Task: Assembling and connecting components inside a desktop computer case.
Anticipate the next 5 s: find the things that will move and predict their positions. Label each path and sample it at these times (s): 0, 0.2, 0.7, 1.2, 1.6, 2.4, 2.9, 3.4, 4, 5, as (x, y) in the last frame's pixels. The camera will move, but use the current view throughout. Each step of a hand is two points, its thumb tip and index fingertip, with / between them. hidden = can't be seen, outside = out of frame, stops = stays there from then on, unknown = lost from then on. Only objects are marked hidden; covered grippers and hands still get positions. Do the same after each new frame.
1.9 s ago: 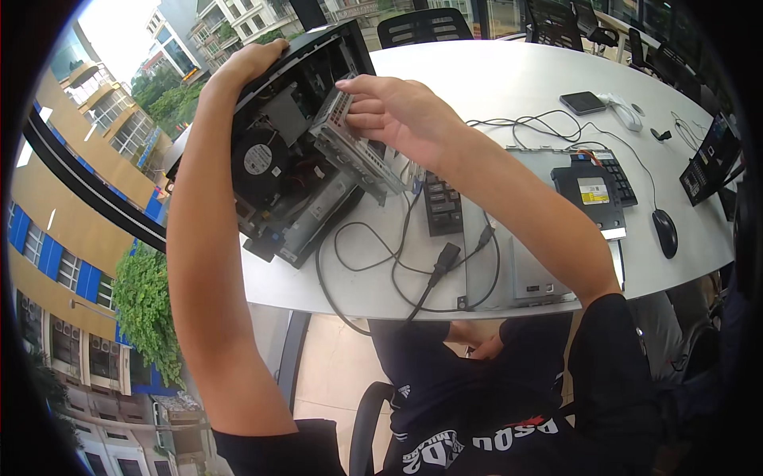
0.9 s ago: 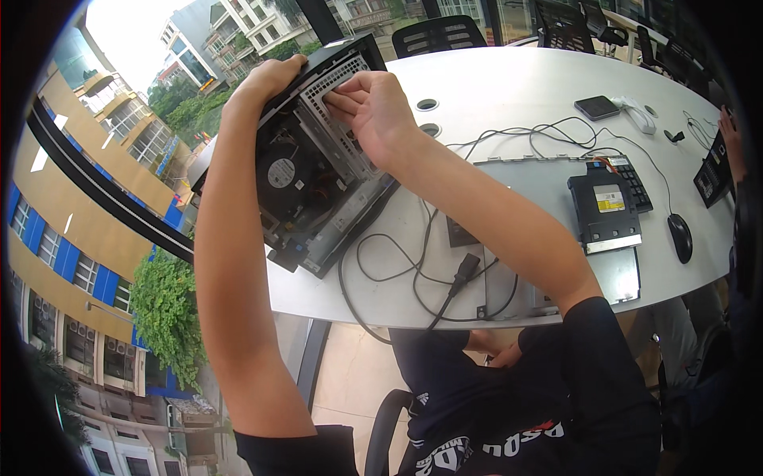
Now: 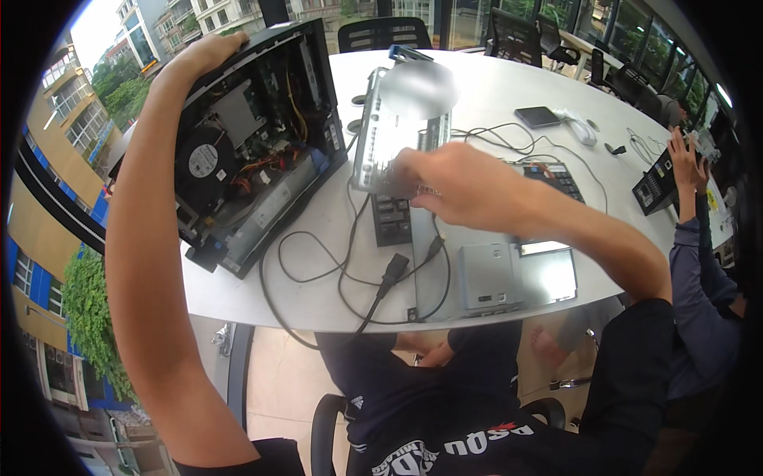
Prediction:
metal drive cage with blue latch: (403, 129) (408, 117) (461, 102) (487, 134) (489, 123) (487, 116) (474, 88) (468, 89) (422, 129) (441, 158)
open black computer case: (244, 149) (243, 149) (243, 152) (245, 151) (246, 151) (247, 151) (246, 152) (223, 146) stops
left hand: (236, 41)/(239, 36) (247, 37)/(229, 56) (240, 33)/(229, 50) (246, 35)/(230, 51) (242, 32)/(229, 51) (250, 34)/(231, 56) (242, 37)/(227, 50) (377, 66)/(369, 82) (355, 110)/(374, 114) (332, 164)/(390, 184)
right hand: (412, 205)/(407, 177) (435, 187)/(418, 172) (479, 60)/(459, 61) (486, 120)/(481, 110) (488, 89)/(490, 87) (477, 94)/(482, 68) (502, 47)/(497, 55) (528, 81)/(502, 89) (541, 130)/(488, 136) (511, 147)/(472, 141)

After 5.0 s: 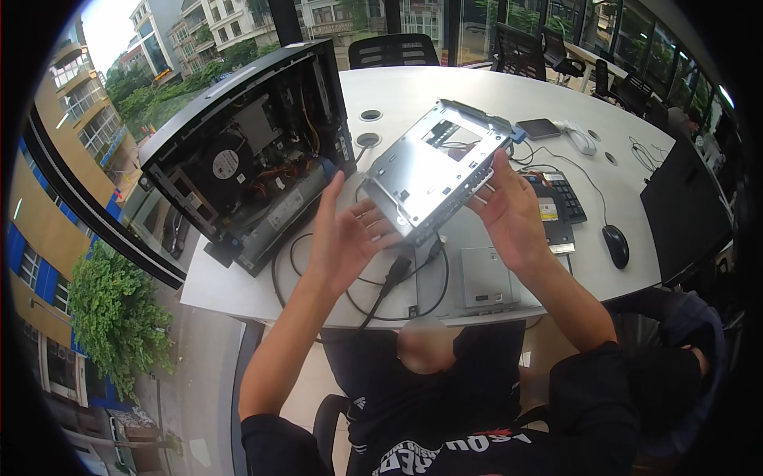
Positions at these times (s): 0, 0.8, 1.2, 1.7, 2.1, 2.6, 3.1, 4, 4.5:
metal drive cage with blue latch: (439, 167) (349, 167) (338, 171) (307, 132) (299, 113) (292, 107) stops
left hand: (342, 171)/(394, 191) (323, 164)/(313, 129) (319, 149)/(300, 115) (226, 60)/(204, 77) (241, 70)/(228, 76) (254, 100)/(221, 80) (252, 104)/(222, 76) (244, 96)/(220, 72) (235, 91)/(216, 83)
right hand: (501, 155)/(466, 150) (426, 178)/(404, 165) (368, 173)/(347, 182) (331, 123)/(320, 134) (322, 109)/(312, 122) (321, 100)/(309, 110) (313, 95)/(303, 107) (321, 151)/(336, 107) (315, 150)/(335, 118)

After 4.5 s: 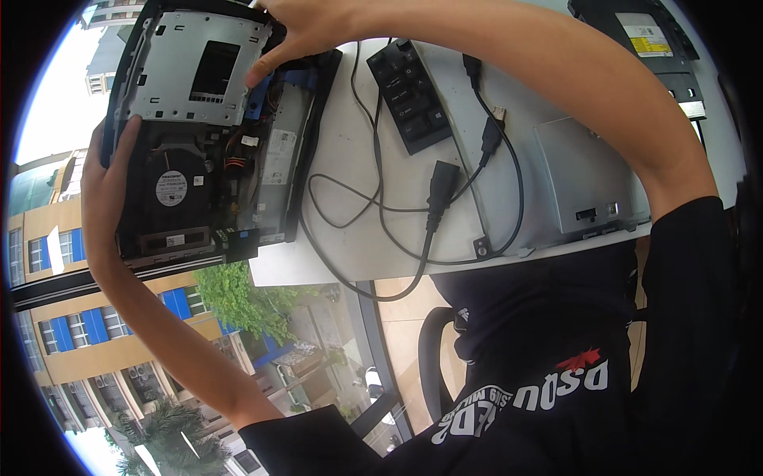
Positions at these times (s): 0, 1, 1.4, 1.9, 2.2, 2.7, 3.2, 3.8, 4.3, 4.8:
metal drive cage with blue latch: (197, 69) (184, 60) stops
black optical drive with yellow label: (641, 48) (641, 48) (641, 48) (641, 63) (637, 63) outside (280, 10) (197, 138) (198, 114) (193, 105)
left hand: (131, 121)/(124, 122) (118, 154)/(108, 134) unknown
right hand: (255, 81)/(267, 25) outside (629, 81)/outside (669, 123)/outside (659, 120)/(573, 4) unknown

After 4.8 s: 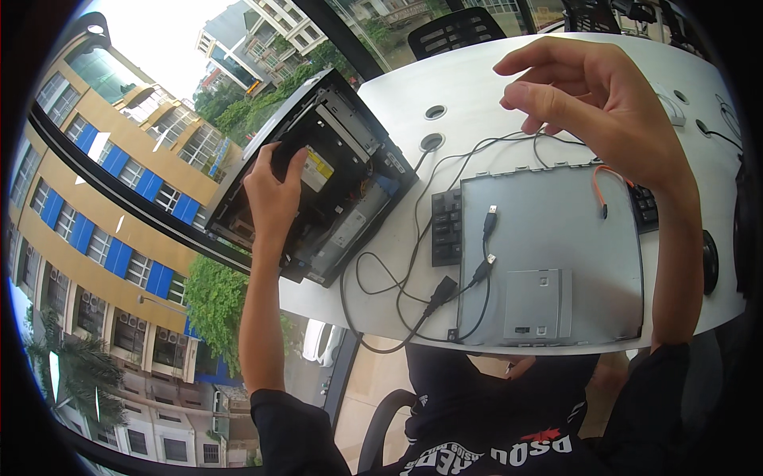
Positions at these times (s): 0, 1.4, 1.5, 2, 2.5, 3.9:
black optical drive with yellow label: (322, 167) (317, 151) (317, 151) (324, 159) (317, 161) (317, 151)
left hand: (302, 151)/(283, 145) (300, 143)/(276, 138) (302, 145)/(279, 139) (311, 147)/(287, 142) (311, 145)/(282, 135) (303, 152)/(265, 129)
right hand: (519, 99)/(508, 75) (440, 134)/(442, 121) (421, 140)/(424, 127) (351, 201)/(360, 136) (324, 194)/(341, 124) (321, 182)/(347, 113)

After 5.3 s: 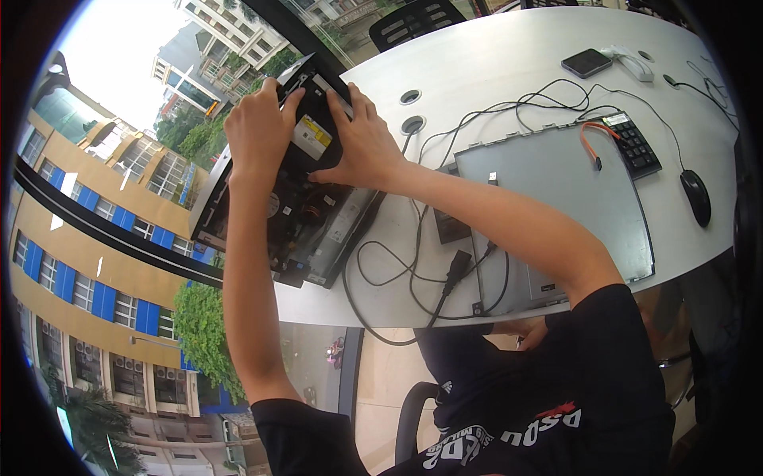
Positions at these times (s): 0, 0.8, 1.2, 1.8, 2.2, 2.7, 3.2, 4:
black optical drive with yellow label: (312, 129) (312, 124) (312, 120) stops
left hand: (302, 89)/(274, 96) (300, 89)/(270, 91) (302, 104)/(272, 90) (301, 110)/(271, 85) (303, 108)/(272, 84) (306, 108)/(272, 83) (307, 106)/(275, 83) (298, 139)/(273, 86)
right hand: (317, 177)/(336, 88) (313, 173)/(358, 79) (321, 171)/(367, 86) (312, 178)/(356, 86) (302, 155)/(351, 67) (303, 153)/(353, 67) (312, 162)/(358, 78) (324, 167)/(362, 91)

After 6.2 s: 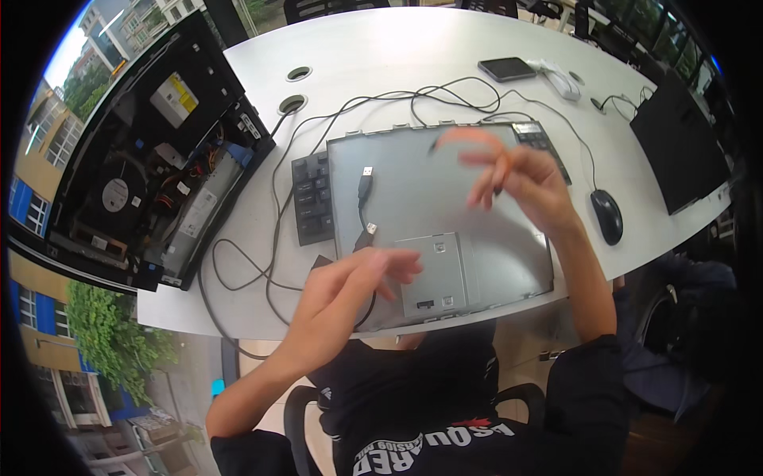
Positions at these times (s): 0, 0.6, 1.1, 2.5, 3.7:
orange SATA cable: (479, 140) (398, 224) (247, 253) hidden hidden
open black computer case: (153, 161) (153, 161) (153, 161) (160, 186) (168, 170)
left hand: (388, 269)/(405, 253) (370, 222)/(369, 196) (126, 236)/(112, 221) (96, 138)/(94, 139) (89, 154)/(92, 141)
right hand: (503, 175)/(488, 165) (456, 245)/(452, 242) (285, 259)/(281, 255) (155, 207)/(160, 201) (163, 210)/(154, 208)

